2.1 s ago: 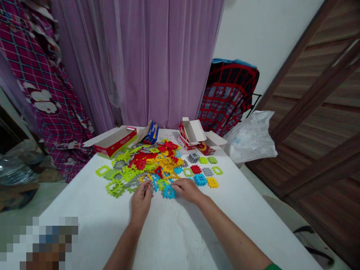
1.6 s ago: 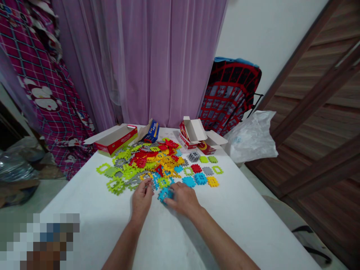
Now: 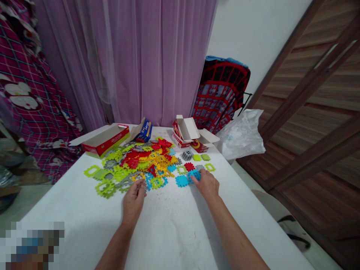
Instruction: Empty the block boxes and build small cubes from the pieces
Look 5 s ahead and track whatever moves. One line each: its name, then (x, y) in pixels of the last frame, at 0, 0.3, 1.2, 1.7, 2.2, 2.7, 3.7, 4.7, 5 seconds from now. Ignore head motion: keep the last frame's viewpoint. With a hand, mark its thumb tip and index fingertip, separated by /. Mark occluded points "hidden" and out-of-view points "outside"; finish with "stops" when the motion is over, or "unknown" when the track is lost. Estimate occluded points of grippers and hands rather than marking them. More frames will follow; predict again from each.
solid blue block piece: (172, 169) (172, 169) (172, 169) (172, 169) (172, 169) (169, 172) (163, 179) (182, 179) (181, 180)
right hand: (193, 176)/(199, 174) (192, 176)/(199, 174) (193, 178)/(198, 175) (193, 177)/(198, 173) (178, 173)/(178, 172) (170, 170)/(172, 169) (165, 184)/(167, 175) (182, 183)/(187, 180) (181, 185)/(187, 182)

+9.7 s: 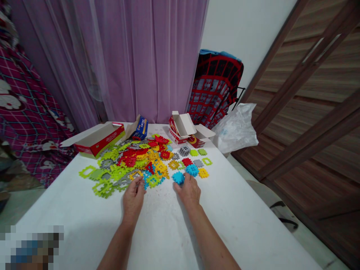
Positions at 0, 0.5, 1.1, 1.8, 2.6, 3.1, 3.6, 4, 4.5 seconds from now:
left hand: (143, 181)/(143, 178) (143, 182)/(142, 179) (143, 182)/(143, 178) (145, 183)/(144, 179) (170, 181)/(167, 174) (171, 181)/(169, 174) (171, 182)/(169, 175) (171, 185)/(168, 182) (137, 197)/(137, 193)
right hand: (177, 183)/(183, 177) (177, 183)/(183, 177) (178, 184)/(184, 178) (180, 183)/(183, 176) (187, 185)/(181, 176) stops

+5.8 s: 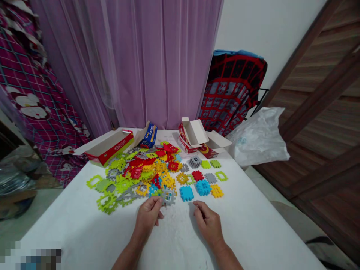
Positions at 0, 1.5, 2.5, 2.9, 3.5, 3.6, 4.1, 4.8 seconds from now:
grey block piece: (168, 197) (167, 209) (163, 215) (179, 202) (199, 160) (198, 159) (197, 160) (195, 158)
left hand: (164, 199)/(163, 203) (162, 203)/(162, 207) (143, 192)/(144, 194) (144, 193)/(145, 194) (146, 194)/(147, 194) stops
right hand: (195, 208)/(191, 204) (172, 217)/(169, 200) (161, 226)/(167, 212) (183, 208)/(186, 192) (198, 162)/(203, 153) (197, 162)/(202, 152) (196, 163)/(201, 153) (192, 159)/(200, 152)

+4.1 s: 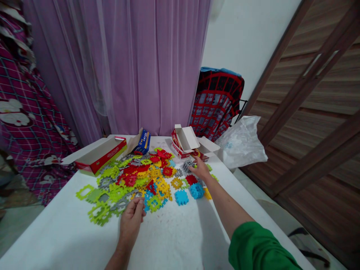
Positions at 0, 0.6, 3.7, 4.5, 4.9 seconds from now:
right hand: (189, 167)/(193, 157) (185, 164)/(192, 157) (194, 169)/(194, 169) (195, 169)/(192, 168) (179, 183)/(174, 182)

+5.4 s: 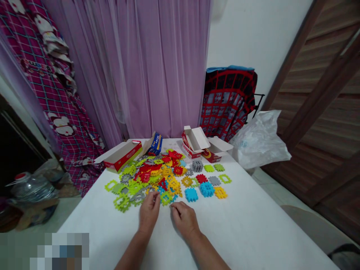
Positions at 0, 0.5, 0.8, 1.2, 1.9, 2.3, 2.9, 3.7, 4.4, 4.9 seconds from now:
yellow block piece: (173, 184) (173, 182) (168, 174) (172, 193) (177, 207) (172, 206) (172, 217) (221, 189) stops
left hand: (160, 195)/(161, 194) (175, 188)/(174, 185) (170, 182)/(169, 185) (170, 198)/(167, 202) (173, 208)/(171, 211) (167, 206)/(165, 211) (172, 206)/(170, 210) (163, 208)/(162, 207) stops
right hand: (175, 209)/(169, 208) (178, 206)/(171, 207) (177, 205)/(171, 206) (178, 196)/(177, 194) (181, 199)/(177, 197) (178, 211)/(174, 201) (176, 228)/(171, 207) (223, 194)/(229, 193) (220, 196)/(226, 193) (219, 196)/(226, 195)

